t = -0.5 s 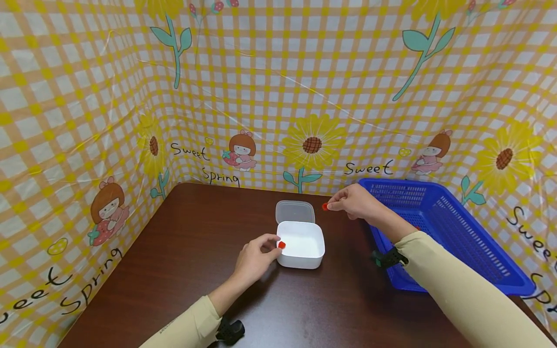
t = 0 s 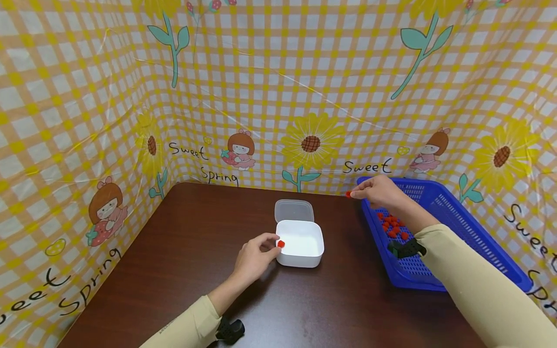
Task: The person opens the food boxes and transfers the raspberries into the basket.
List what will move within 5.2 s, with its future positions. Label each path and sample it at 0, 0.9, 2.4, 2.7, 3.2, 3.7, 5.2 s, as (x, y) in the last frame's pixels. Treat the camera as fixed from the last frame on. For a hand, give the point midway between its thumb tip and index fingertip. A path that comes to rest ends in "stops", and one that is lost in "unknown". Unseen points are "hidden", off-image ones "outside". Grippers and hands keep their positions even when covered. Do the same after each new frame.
red raspberry: (349, 194) (386, 201) hidden hidden hidden hidden hidden
right hand: (364, 194) (403, 205) (395, 203) (381, 194) (352, 200) (328, 215) (297, 241)

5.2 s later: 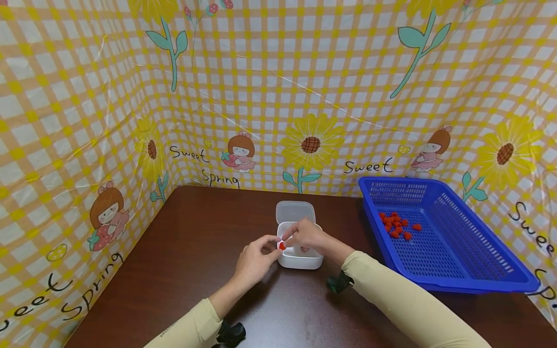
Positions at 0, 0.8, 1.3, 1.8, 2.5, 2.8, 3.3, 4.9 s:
red raspberry: (282, 246) (282, 247) (282, 246) (284, 240) (313, 213) (332, 204) (367, 197) hidden
right hand: (298, 242) (297, 247) (298, 247) (301, 239) (329, 212) (348, 203) (381, 196) unknown

